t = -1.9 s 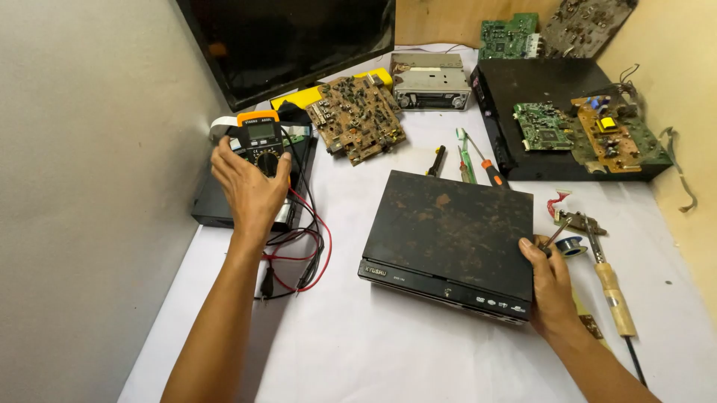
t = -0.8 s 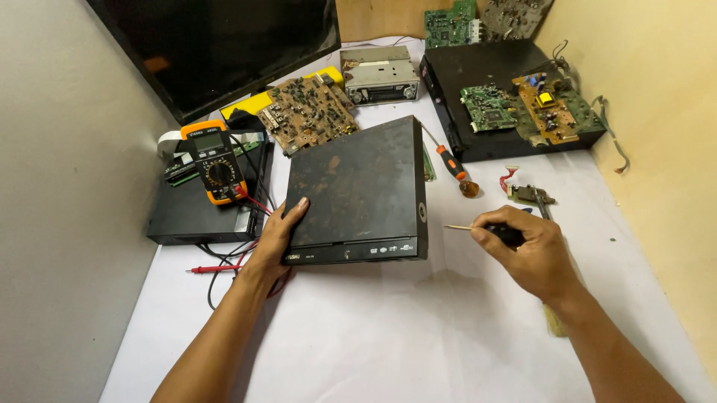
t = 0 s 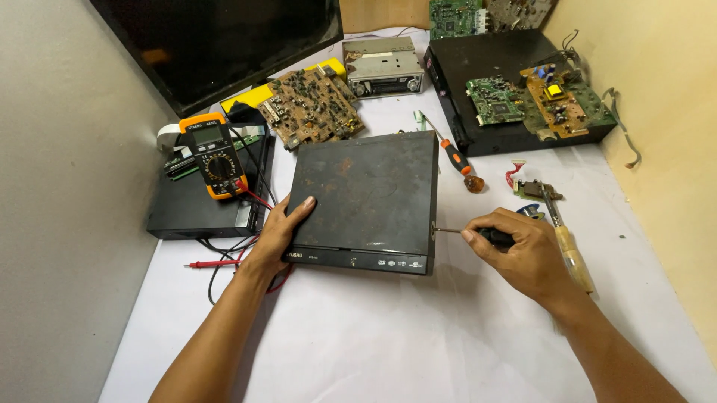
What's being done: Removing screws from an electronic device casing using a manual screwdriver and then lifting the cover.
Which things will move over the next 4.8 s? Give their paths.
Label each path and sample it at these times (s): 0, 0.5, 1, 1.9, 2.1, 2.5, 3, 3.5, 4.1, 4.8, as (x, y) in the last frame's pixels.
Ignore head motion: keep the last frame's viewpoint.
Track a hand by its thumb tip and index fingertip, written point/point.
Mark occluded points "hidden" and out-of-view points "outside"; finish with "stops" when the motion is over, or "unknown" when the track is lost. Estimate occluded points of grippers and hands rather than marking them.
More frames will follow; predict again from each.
small black-handled screwdriver: (482, 234) (486, 236) (485, 238) (459, 226) (451, 229) (457, 224) (458, 225) (447, 231) stops
left hand: (318, 195)/(317, 194) (319, 198)/(319, 194) (319, 200)/(319, 194) (310, 199)/(293, 175) stops
right hand: (465, 230)/(463, 231) (470, 230)/(469, 232) (467, 236)/(465, 237) (448, 230)/(446, 221) (458, 217)/(445, 224) (445, 228)/(443, 219) (446, 227)/(450, 212) (454, 223)/(452, 235) (456, 221)/(453, 241) (449, 222)/(453, 241)

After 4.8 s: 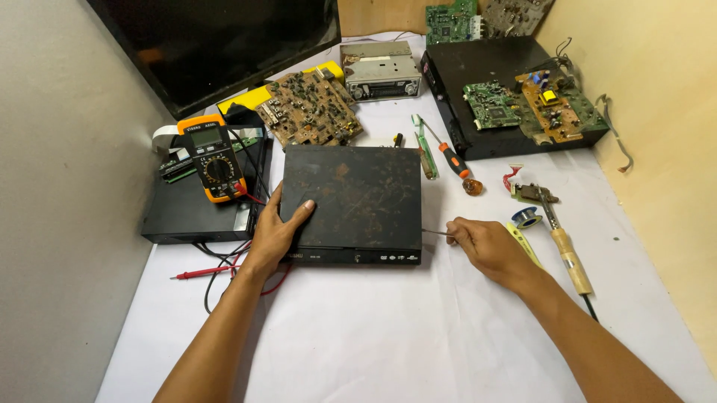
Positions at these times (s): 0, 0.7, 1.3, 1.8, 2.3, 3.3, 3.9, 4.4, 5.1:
small black-handled screwdriver: (448, 234) (458, 232) (441, 224) (437, 227) (458, 232) (458, 233) (461, 219) (442, 226) (441, 229)
right hand: (448, 225)/(452, 243) (443, 234)/(452, 237) (425, 228)/(425, 228) (426, 232)/(423, 222) (452, 239)/(443, 233) (453, 238)/(444, 234) (443, 222)/(444, 219) (426, 230)/(426, 228) (426, 233)/(423, 226)

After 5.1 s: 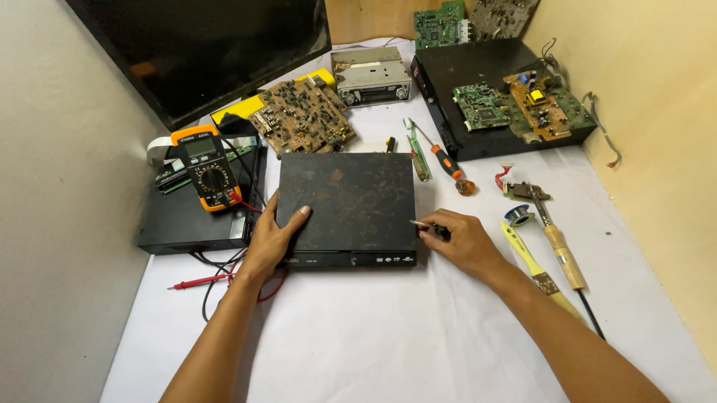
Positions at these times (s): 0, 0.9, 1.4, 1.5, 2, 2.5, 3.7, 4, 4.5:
small black-handled screwdriver: (434, 228) (450, 228) (453, 225) (451, 227) (451, 226) (452, 226) (443, 223) (446, 222) (442, 227)
right hand: (420, 234)/(416, 226) (440, 230)/(436, 224) (445, 225)/(441, 221) (443, 227)/(438, 222) (443, 227)/(438, 222) (443, 224)/(438, 221) (434, 233)/(432, 218) (441, 230)/(439, 217) (432, 235)/(435, 224)

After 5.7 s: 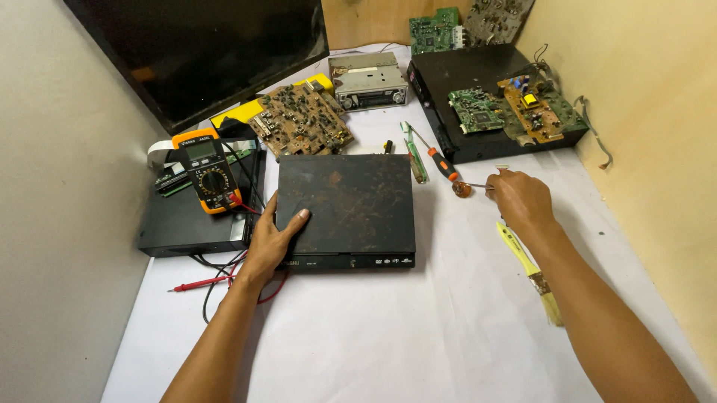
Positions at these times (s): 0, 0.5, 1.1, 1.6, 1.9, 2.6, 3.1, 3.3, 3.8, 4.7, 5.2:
black DVD player: (345, 210) (348, 208) (355, 179) (367, 194) (369, 193) (394, 202) (406, 180) (388, 198) (361, 199) (347, 194) (348, 195)
small black-handled screwdriver: (487, 187) (483, 161) (472, 156) (490, 175) (510, 159) (467, 220) (476, 182) (452, 195) (422, 228) (455, 209) (454, 200)
left hand: (312, 210)/(286, 185) (307, 207)/(280, 176) (312, 220)/(272, 165) (324, 227)/(298, 189) (325, 225)/(301, 189) (366, 191)/(404, 127) (384, 299)/(424, 213) (377, 241)/(396, 226) (351, 232)/(358, 213) (338, 232)/(332, 204) (341, 237)/(335, 207)
right hand: (495, 194)/(492, 188) (457, 157)/(462, 167) (436, 166)/(441, 120) (453, 201)/(465, 125) (480, 161)/(487, 133) (425, 231)/(457, 207) (448, 176)/(452, 199) (426, 192)/(432, 213) (400, 189)/(399, 211) (447, 207)/(441, 197) (447, 201)/(436, 190)

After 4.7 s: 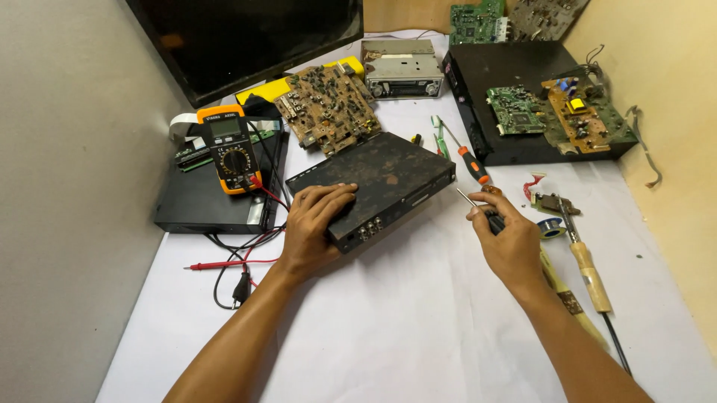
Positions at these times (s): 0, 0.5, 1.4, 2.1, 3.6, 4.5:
small black-handled screwdriver: (486, 214) (484, 204) (480, 202) (470, 197) (481, 201) (482, 200)
right hand: (477, 211)/(472, 199) (477, 204)/(466, 192) (477, 203)/(464, 194) (473, 201)/(459, 190) (475, 203)/(479, 191) (471, 198)/(479, 192)

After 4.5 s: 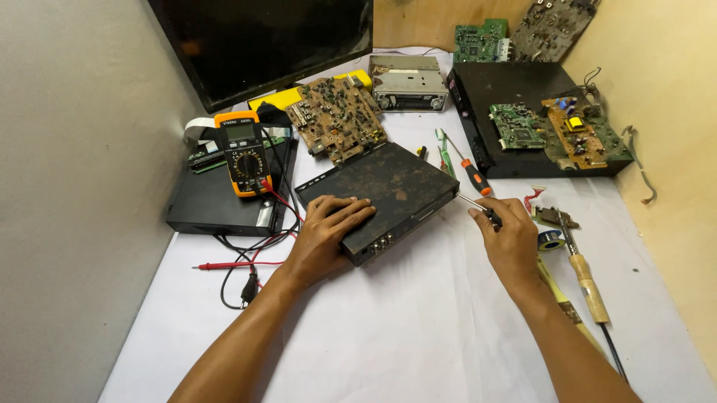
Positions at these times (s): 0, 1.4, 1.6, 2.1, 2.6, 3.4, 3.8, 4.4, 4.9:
small black-handled screwdriver: (485, 212) (485, 206) (473, 204) (477, 206) (465, 202) (470, 197) (470, 202) (470, 201) (539, 225)
right hand: (474, 209)/(482, 204) (479, 207)/(482, 199) (476, 206)/(482, 210) (485, 202)/(485, 209) (465, 209)/(469, 209) (460, 197)/(466, 194) (458, 198)/(462, 191) (460, 202)/(466, 193) (527, 230)/(531, 223)

